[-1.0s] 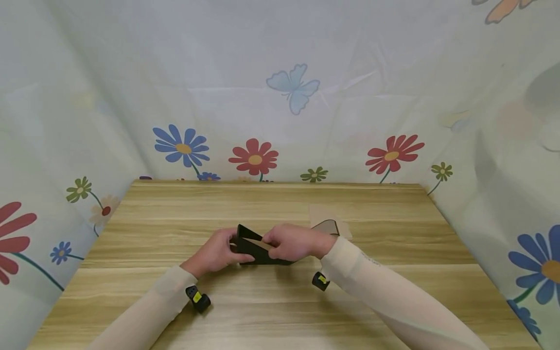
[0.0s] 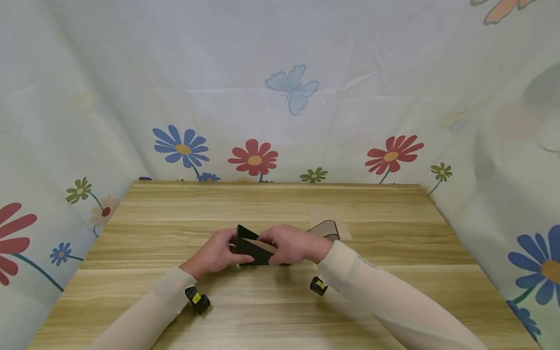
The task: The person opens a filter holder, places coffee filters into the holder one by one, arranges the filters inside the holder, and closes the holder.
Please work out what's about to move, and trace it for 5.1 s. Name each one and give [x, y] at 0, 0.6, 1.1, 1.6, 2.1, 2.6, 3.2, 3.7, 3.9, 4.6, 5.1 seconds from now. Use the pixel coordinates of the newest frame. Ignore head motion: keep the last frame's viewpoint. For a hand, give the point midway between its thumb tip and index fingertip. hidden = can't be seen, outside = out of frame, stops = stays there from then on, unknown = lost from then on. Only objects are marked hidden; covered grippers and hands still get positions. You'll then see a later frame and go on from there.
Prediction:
brown paper coffee filter: [329, 224] [329, 224] [329, 224] [329, 224] [329, 224] [327, 222] [327, 222] [327, 220] [327, 220] [327, 218] [328, 210]
right hand: [269, 254] [281, 221] [322, 191] [330, 207] [330, 214] [329, 218] [331, 223] [328, 216] [328, 216] [333, 214] [336, 207]

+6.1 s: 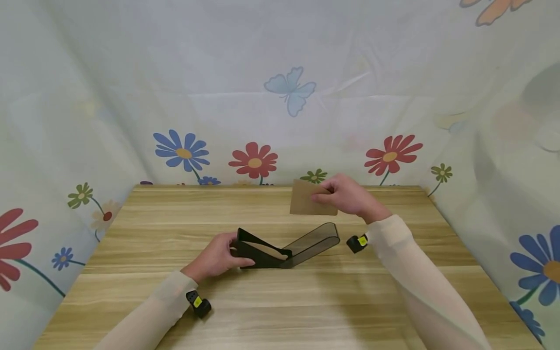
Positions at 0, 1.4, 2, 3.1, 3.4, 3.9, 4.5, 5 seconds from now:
brown paper coffee filter: [312, 198] [275, 224] [267, 234] [261, 243] stops
right hand: [325, 199] [288, 226] [283, 233] [275, 248] [272, 251] [269, 254] [265, 254] [265, 244]

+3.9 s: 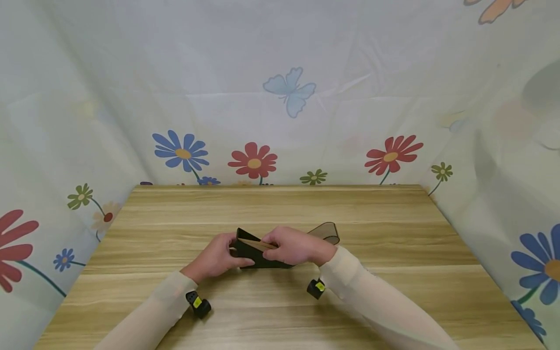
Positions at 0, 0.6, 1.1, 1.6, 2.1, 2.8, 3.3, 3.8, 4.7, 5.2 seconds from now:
right hand: [269, 255] [265, 255] [265, 245] [264, 249] [263, 254] [267, 254] [266, 253] [283, 228] [324, 232] [319, 234]

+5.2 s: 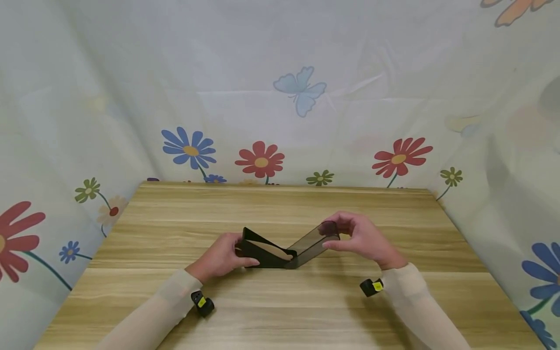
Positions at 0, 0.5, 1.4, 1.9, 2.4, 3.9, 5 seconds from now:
right hand: [325, 234] [308, 230] [283, 237] [274, 239] [270, 241] [268, 247] [279, 245]

